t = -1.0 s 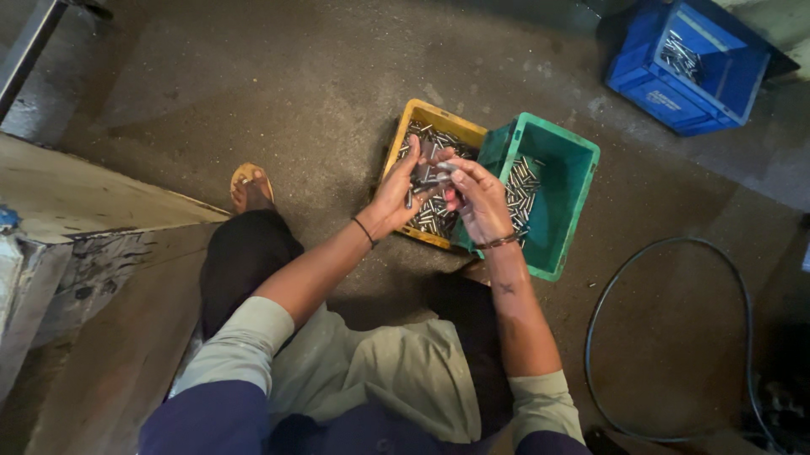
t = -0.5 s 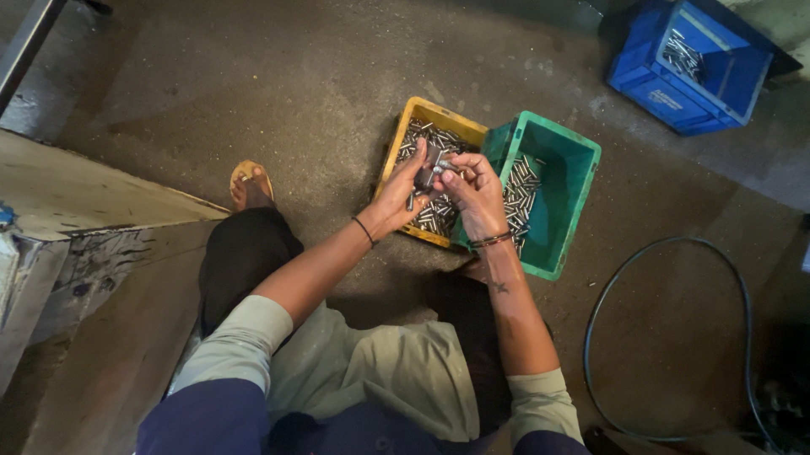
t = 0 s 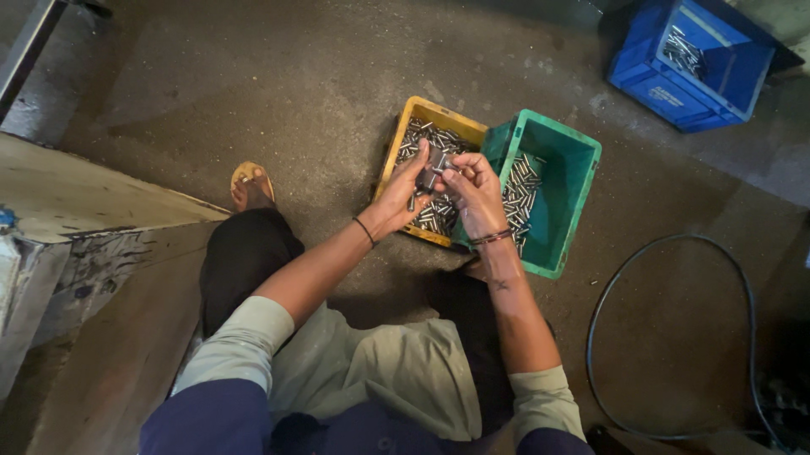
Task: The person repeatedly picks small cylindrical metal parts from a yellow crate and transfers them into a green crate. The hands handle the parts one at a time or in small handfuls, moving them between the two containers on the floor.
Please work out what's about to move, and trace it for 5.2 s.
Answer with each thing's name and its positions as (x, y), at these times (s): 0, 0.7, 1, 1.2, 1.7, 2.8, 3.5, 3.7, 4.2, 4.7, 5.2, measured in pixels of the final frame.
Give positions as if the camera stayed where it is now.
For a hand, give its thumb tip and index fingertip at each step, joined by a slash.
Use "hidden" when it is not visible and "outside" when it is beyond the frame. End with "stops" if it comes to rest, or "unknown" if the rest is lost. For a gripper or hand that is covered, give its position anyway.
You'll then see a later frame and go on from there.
dark metal gauge block: (432, 168) (423, 152) (424, 153) (428, 161) (434, 168) (428, 162) (421, 156) (419, 152) (431, 163) stops
small steel pin: hidden hidden (429, 178) (437, 167) (444, 163) hidden hidden hidden hidden hidden hidden
small steel pin: hidden hidden hidden hidden hidden hidden (422, 185) (422, 183) (440, 168) stops
left hand: (420, 142)/(441, 162) (409, 137)/(445, 148) (412, 137)/(448, 150) (414, 140)/(449, 151) (425, 138)/(448, 159) (416, 137)/(454, 153) (410, 131)/(453, 148) (407, 134)/(447, 148) (416, 139)/(449, 153) (415, 141)/(451, 156) (420, 143)/(453, 160)
right hand: (449, 171)/(456, 161) (439, 189)/(440, 171) (436, 184)/(438, 172) (443, 178)/(442, 166) (451, 171)/(446, 165) (450, 171)/(445, 161) (421, 187)/(433, 183) (425, 187)/(435, 187) (449, 171)/(445, 164) (446, 170)/(439, 163) (444, 170)/(438, 166)

